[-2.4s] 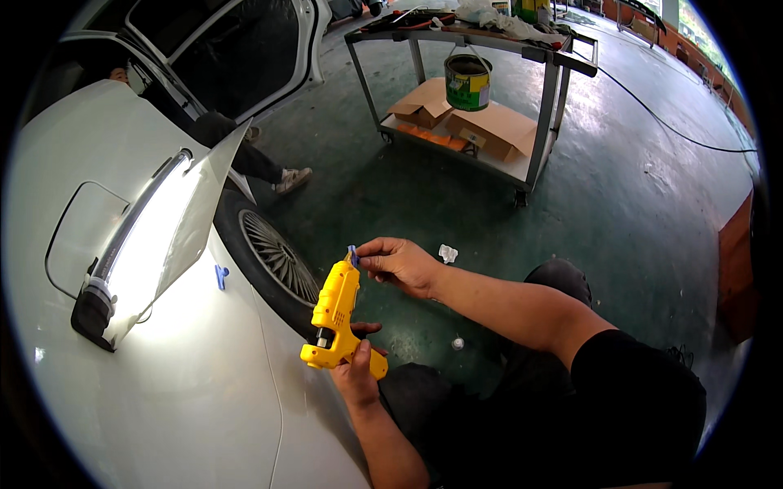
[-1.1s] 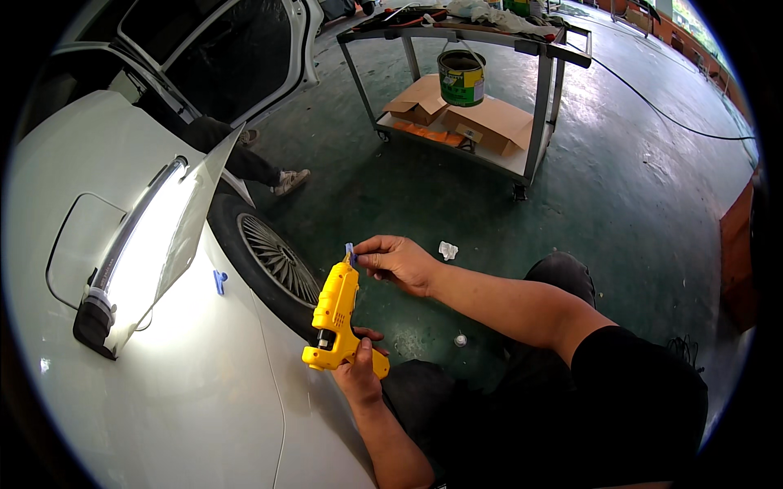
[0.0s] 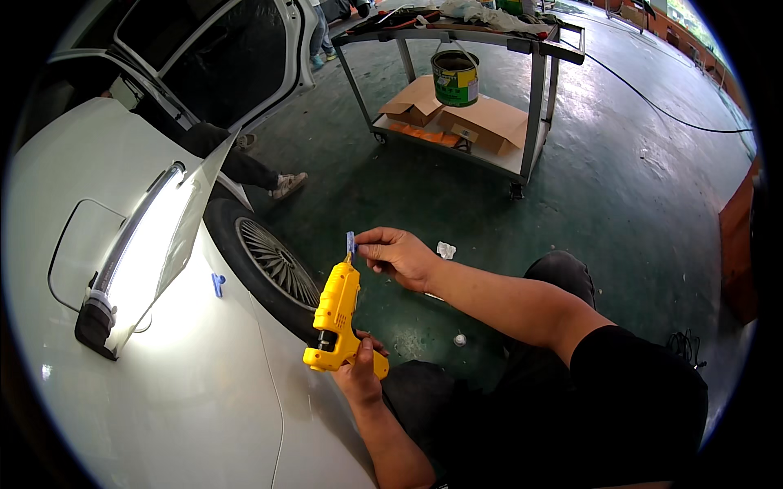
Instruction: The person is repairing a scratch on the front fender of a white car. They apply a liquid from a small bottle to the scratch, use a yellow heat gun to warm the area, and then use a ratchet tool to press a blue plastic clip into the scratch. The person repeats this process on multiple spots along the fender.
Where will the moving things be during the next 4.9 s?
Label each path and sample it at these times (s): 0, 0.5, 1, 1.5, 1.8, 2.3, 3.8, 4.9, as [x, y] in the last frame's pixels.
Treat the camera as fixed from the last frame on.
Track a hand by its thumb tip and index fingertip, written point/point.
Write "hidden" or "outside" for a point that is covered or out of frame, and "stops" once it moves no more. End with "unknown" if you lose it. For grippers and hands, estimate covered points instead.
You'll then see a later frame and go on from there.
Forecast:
yellow hot glue gun: [336, 318] [339, 317] [339, 318] [340, 315] [356, 318] stops
blue plastic pull tab: [350, 243] [351, 241] [351, 239] [316, 216] hidden hidden hidden hidden
left hand: [366, 341]/[360, 332] [367, 339]/[360, 329] [370, 340]/[359, 329] [370, 330]/[358, 318] [380, 329]/[372, 321] stops
right hand: [362, 249]/[354, 242] [363, 244]/[356, 240] [364, 240]/[356, 237] [330, 219]/[324, 216] [246, 234]/[245, 235] [228, 250]/[228, 249] [220, 248]/[222, 248] [220, 249]/[219, 250]

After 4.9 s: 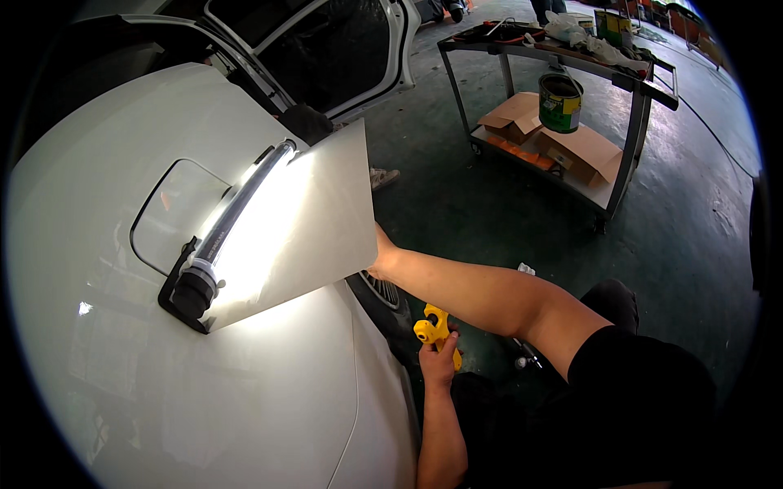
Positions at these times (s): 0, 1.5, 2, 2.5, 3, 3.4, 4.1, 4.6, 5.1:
yellow hot glue gun: [436, 325] [455, 382] stops
metal slide hammer puller: [526, 350] [509, 329] [523, 319] [463, 279] [363, 321] [326, 325] [321, 322] [316, 325] [338, 327]
left hand: [455, 333]/[449, 326] [442, 367]/[443, 368] [319, 267]/[360, 250] [377, 264]/[390, 263] [363, 253]/[369, 242] [350, 252]/[349, 230] [328, 252]/[339, 232] [323, 252]/[334, 234] [329, 251]/[340, 233]
right hand: [325, 234]/[323, 234] [520, 356]/[528, 347] [536, 326]/[544, 322] [520, 279]/[513, 269] [502, 221]/[492, 198] [486, 202]/[474, 180] [479, 186]/[466, 169] [460, 187]/[449, 174] [407, 223]/[396, 213]

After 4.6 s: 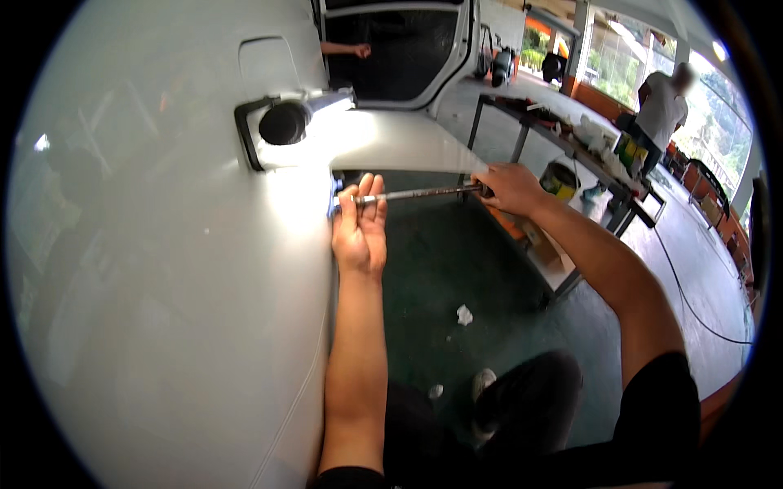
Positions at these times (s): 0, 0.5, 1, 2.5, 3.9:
metal slide hammer puller: [422, 193] [447, 199] [450, 200] [466, 195] [510, 215]
right hand: [470, 201]/[467, 186] [416, 207]/[413, 194] [428, 207]/[423, 193] [487, 209]/[488, 194] [446, 217]/[445, 202]

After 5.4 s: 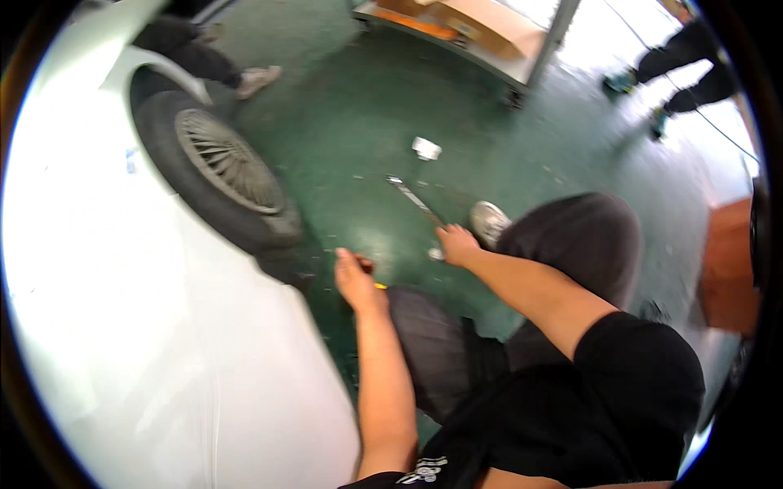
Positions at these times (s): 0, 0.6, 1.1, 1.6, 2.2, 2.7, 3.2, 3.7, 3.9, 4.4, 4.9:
metal slide hammer puller: [428, 211] [429, 228] stops
small clear spray bottle: [436, 254] [336, 193] [174, 176] [165, 185] [168, 193] [175, 207] [243, 222] [347, 261] stops
left hand: [338, 252]/[357, 258] [339, 252]/[357, 257] [348, 242]/[365, 247] [350, 240]/[367, 245] [350, 240]/[367, 245] [351, 240]/[367, 245] [333, 253]/[346, 245] [341, 248]/[353, 242] [349, 248]/[360, 245] stops
right hand: [445, 251]/[439, 233] [337, 193]/[343, 172] [145, 157]/[142, 141] [127, 178]/[131, 165] [129, 186]/[133, 171] [139, 192]/[133, 166] [235, 210]/[224, 188] [163, 197]/[166, 185] [141, 198]/[147, 186] [142, 193]/[151, 190] [139, 198]/[153, 192]

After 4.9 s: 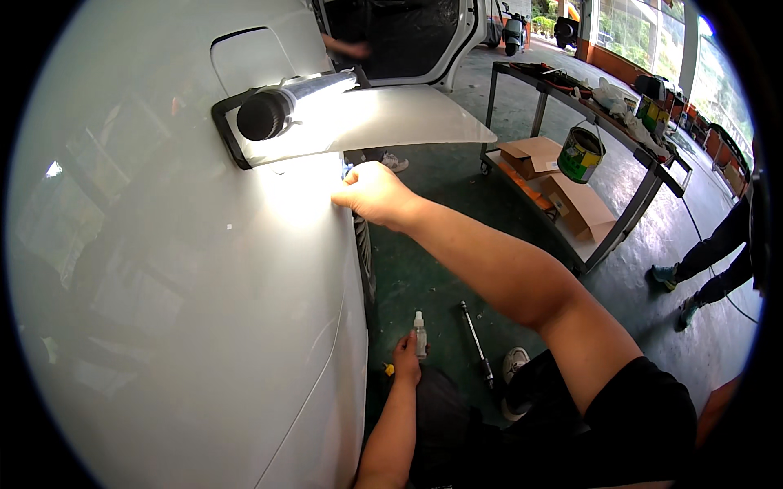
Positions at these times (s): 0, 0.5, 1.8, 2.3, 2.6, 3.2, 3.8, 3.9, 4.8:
right hand: [338, 199]/[352, 204] [342, 197]/[354, 199] [403, 185]/[404, 187] [344, 201]/[350, 202] [345, 203]/[351, 204] [349, 203]/[352, 198] [347, 205]/[355, 198] [347, 204]/[355, 198] [350, 187]/[348, 180]

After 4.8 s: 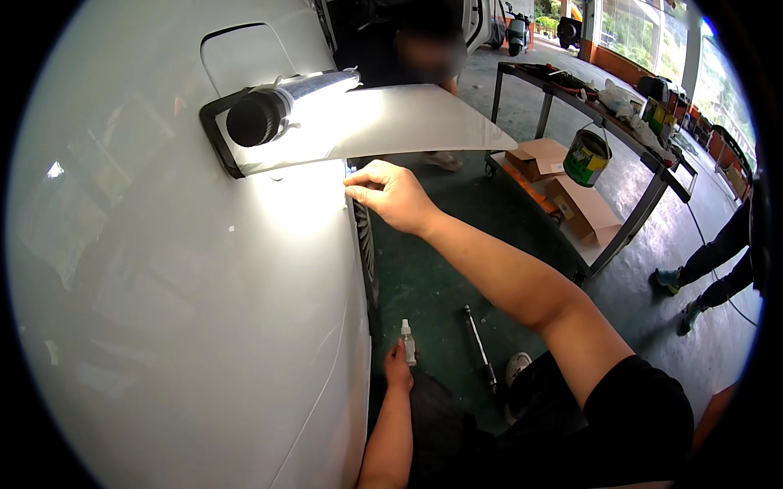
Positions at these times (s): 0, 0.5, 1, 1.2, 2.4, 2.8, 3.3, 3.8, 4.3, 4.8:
right hand: [351, 192]/[349, 185] [346, 189]/[346, 190] [347, 189]/[345, 187] [345, 190]/[345, 191] [343, 191]/[344, 194] [342, 190]/[348, 195] [337, 188]/[353, 196] [337, 183]/[357, 199] [341, 183]/[353, 196] [335, 183]/[349, 195]

